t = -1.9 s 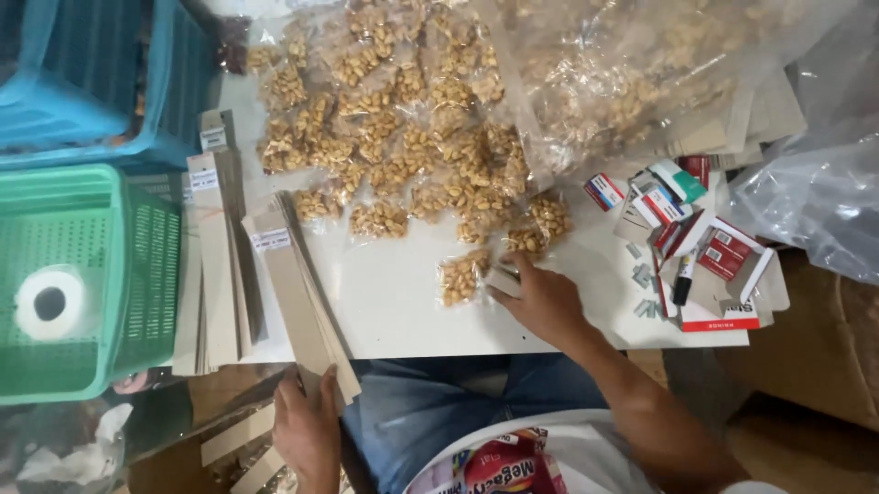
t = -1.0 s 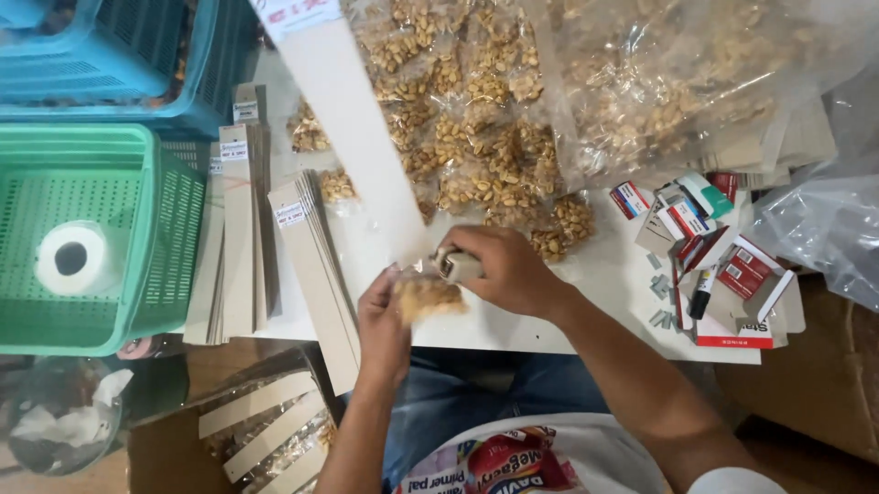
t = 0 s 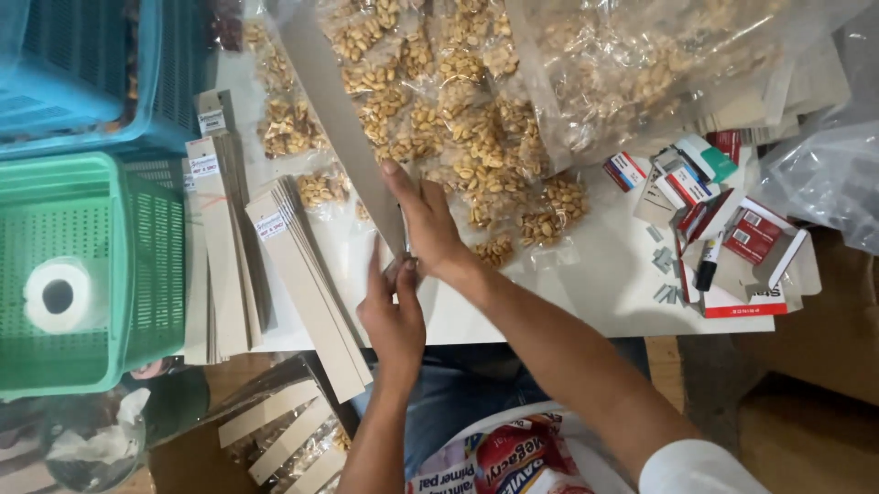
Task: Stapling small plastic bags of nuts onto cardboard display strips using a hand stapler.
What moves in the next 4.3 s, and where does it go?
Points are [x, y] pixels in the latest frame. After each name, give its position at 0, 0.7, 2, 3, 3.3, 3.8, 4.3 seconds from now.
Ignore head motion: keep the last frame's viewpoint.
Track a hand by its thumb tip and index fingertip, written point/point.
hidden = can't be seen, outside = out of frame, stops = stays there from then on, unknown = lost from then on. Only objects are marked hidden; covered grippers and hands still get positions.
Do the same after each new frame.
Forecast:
beige hand stapler: [409, 217] [420, 213] [459, 177] [417, 261] [423, 269] [415, 339] [409, 196]
labelled cardboard display strip: [339, 123] [288, 121] [287, 146] [395, 156] [401, 163] [338, 151] [353, 146]
small bag of nuts: [411, 275] [406, 265] [407, 275] [407, 303] [412, 307] [391, 281] [406, 279]
small bag of nuts: hidden [443, 173] [429, 187] hidden hidden hidden hidden
left hand: [401, 265]/[372, 241] [352, 242]/[390, 227] [372, 257]/[379, 237] [385, 276]/[398, 267] [393, 278]/[407, 268] [367, 255]/[377, 245] [378, 264]/[365, 243]
right hand: [385, 176]/[384, 208] [395, 230]/[411, 221] [439, 192]/[451, 173] [413, 232]/[422, 240] [415, 239]/[425, 249] [398, 353]/[395, 324] [383, 174]/[394, 177]

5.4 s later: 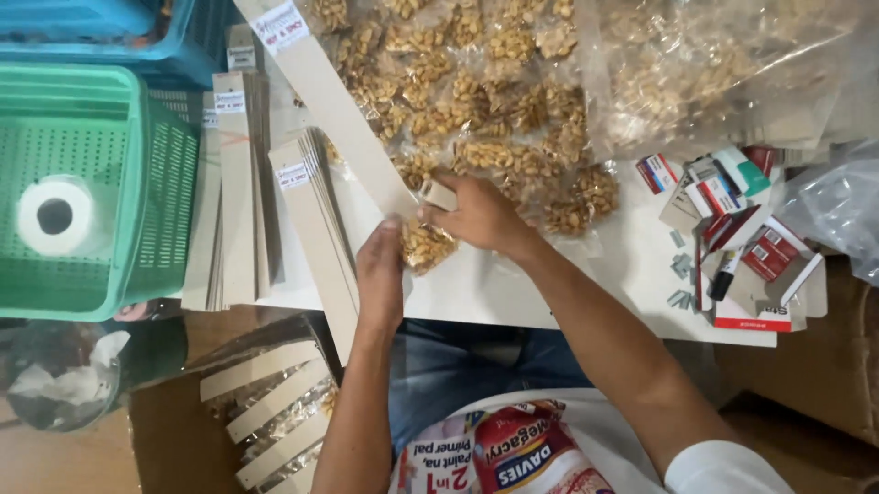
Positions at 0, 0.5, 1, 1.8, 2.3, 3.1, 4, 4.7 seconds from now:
beige hand stapler: [438, 195] [423, 178] [476, 164] [463, 153] [545, 193] [441, 174] [462, 190] [426, 161]
labelled cardboard display strip: [334, 117] [364, 124] [366, 170] [389, 139] [382, 178] [397, 186] [383, 196] [407, 211]
small bag of nuts: [430, 252] [421, 270] [438, 272] [448, 269] [461, 285] [461, 298] [457, 306] [466, 307]
small bag of nuts: [426, 240] [420, 259] [427, 250] hidden hidden hidden hidden hidden
small bag of nuts: hidden hidden hidden hidden hidden hidden [463, 218] [442, 271]
left hand: [391, 218]/[413, 214] [399, 237]/[417, 262] [390, 232]/[394, 225] [416, 236]/[429, 253] [417, 239]/[409, 227] [420, 239]/[431, 242] [385, 230]/[392, 218] [417, 244]/[430, 243]
right hand: [415, 210]/[429, 197] [409, 151]/[397, 179] [482, 155]/[483, 158] [441, 145]/[436, 169] [558, 207]/[553, 178] [414, 193]/[427, 178] [440, 217]/[441, 202] [406, 149]/[395, 180]

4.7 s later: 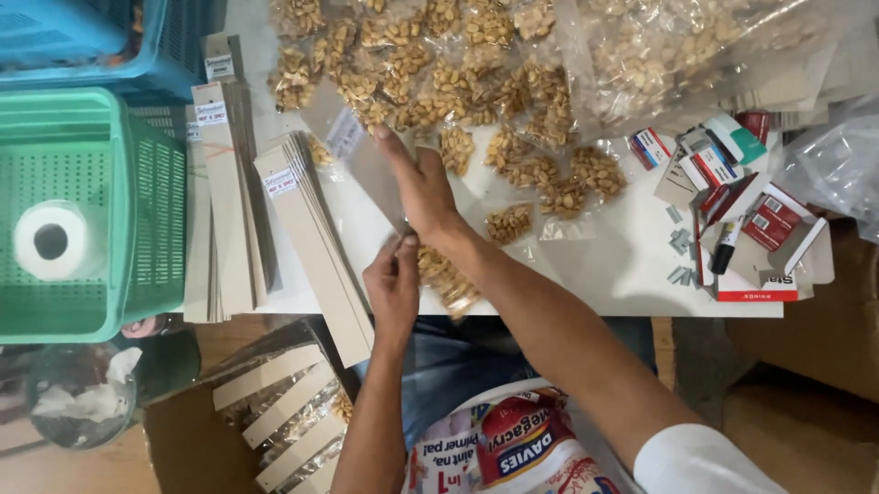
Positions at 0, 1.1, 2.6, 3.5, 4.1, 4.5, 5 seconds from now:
beige hand stapler: [408, 154] [380, 162] [349, 136] [475, 161] [402, 151] [395, 98] [487, 52]
labelled cardboard display strip: [394, 206] [365, 216] [372, 231] [381, 228] [403, 210] [412, 213] [403, 211]
small bag of nuts: [460, 298] [444, 304] [442, 303] [474, 294] [474, 300] [477, 297] [488, 295]
small bag of nuts: [434, 263] [407, 264] hidden hidden hidden hidden hidden
left hand: [406, 238]/[420, 237] [361, 227]/[382, 228] [352, 233]/[375, 236] [350, 218]/[360, 217] [347, 189]/[374, 174] [382, 201]/[407, 206] [364, 197]/[356, 192]
right hand: [385, 143]/[379, 175] [349, 174]/[373, 175] [317, 123]/[327, 165] [457, 165]/[482, 137] [397, 171]/[388, 142] [360, 86]/[355, 118] [492, 54]/[507, 56]

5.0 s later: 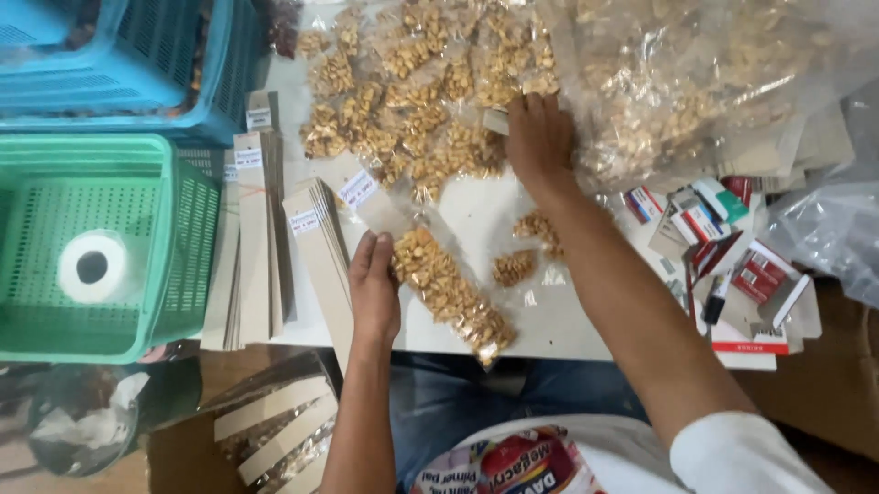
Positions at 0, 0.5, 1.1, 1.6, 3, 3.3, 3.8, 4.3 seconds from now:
beige hand stapler: [497, 122] [416, 182] [424, 162] [525, 370] [528, 291] [530, 288] [537, 185] hidden
labelled cardboard display strip: [416, 257] [425, 261] [443, 273] [423, 268] outside [274, 452] hidden hidden
left hand: [382, 243]/[374, 237] [369, 224]/[395, 215] [413, 246]/[422, 239] [383, 225]/[396, 227] outside [310, 436]/[313, 432] [312, 449]/[304, 437] [382, 372]/[348, 351]
right hand: [502, 124]/[515, 126] [402, 194]/[401, 177] [405, 155]/[405, 195] [511, 352]/[501, 339] [508, 284]/[521, 273] [513, 281]/[521, 266] [518, 196]/[530, 197] [510, 120]/[521, 71]

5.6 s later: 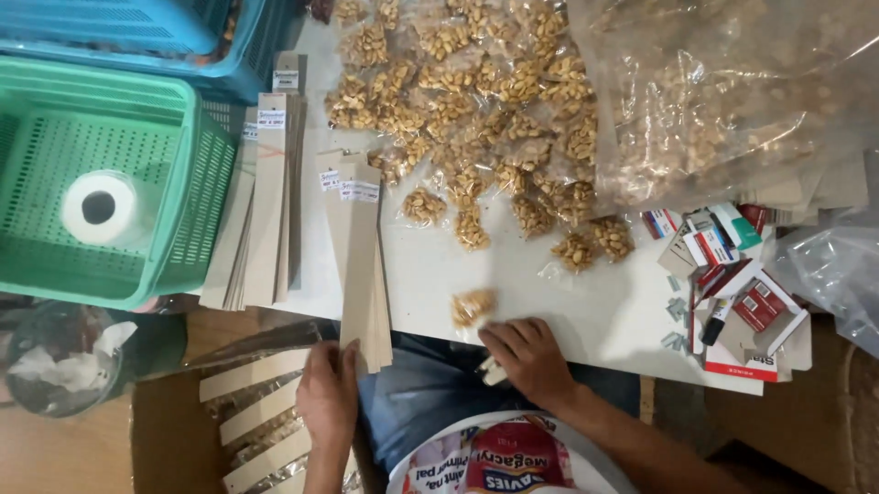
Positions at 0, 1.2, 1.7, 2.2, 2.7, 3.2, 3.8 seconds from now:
beige hand stapler: [493, 368] [453, 239] [411, 205] [457, 274] [434, 236] [431, 188] [479, 178]
labelled cardboard display strip: [360, 268] [349, 156] [322, 143] [261, 186] [357, 157] [361, 141] [326, 160]
small bag of nuts: [472, 307] [426, 297] [402, 287] [392, 298] [407, 297] [418, 288] [409, 282]
small bag of nuts: [470, 228] [470, 228] [470, 228] [472, 231] [415, 285] [414, 278] [413, 271]
left hand: [356, 350]/[340, 354] [410, 270]/[416, 257] [388, 281]/[369, 261] [363, 286]/[370, 299] [375, 255]/[403, 257] [414, 261]/[426, 285] [384, 255]/[384, 240]
right hand: [489, 340]/[480, 332] [426, 258]/[425, 231] [394, 192]/[388, 226] [467, 269]/[463, 254] [423, 251]/[437, 238] [413, 176]/[404, 210] [444, 194]/[450, 193]

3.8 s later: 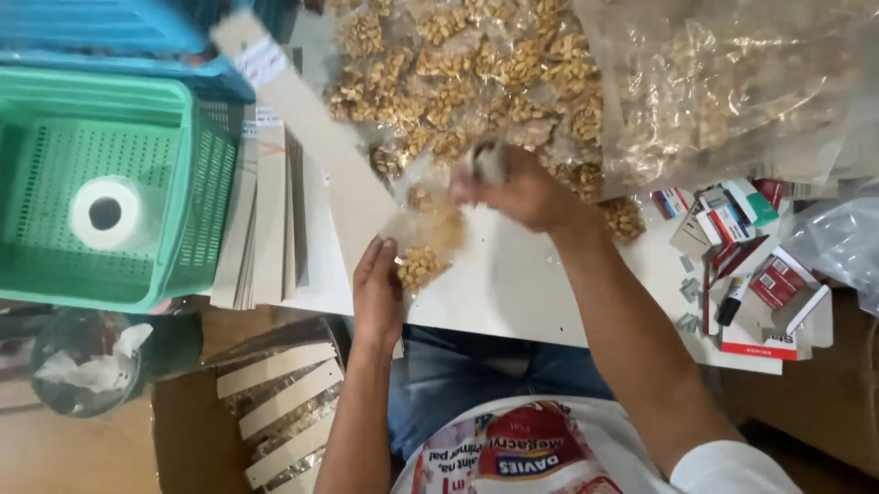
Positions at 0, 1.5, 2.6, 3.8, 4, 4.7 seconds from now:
beige hand stapler: [486, 163] [482, 197] [451, 171] [460, 159] [478, 161] [457, 189]
labelled cardboard display strip: [330, 151] [366, 191] [414, 169] [429, 182] [416, 187] [419, 199]
small bag of nuts: [419, 272] [445, 287] [456, 283] [469, 287] [476, 292] [475, 303]
small bag of nuts: [422, 261] [441, 278] hidden hidden hidden hidden
small bag of nuts: [434, 217] [435, 269] hidden hidden hidden hidden
left hand: [392, 246]/[392, 231] [403, 247]/[394, 240] [437, 247]/[448, 246] [441, 243]/[459, 248] [432, 238]/[440, 237] [426, 229]/[444, 230]
right hand: [450, 182]/[457, 180] [495, 195]/[496, 183] [432, 155]/[434, 166] [442, 138]/[427, 167] [464, 155]/[475, 154] [436, 203]/[452, 193]

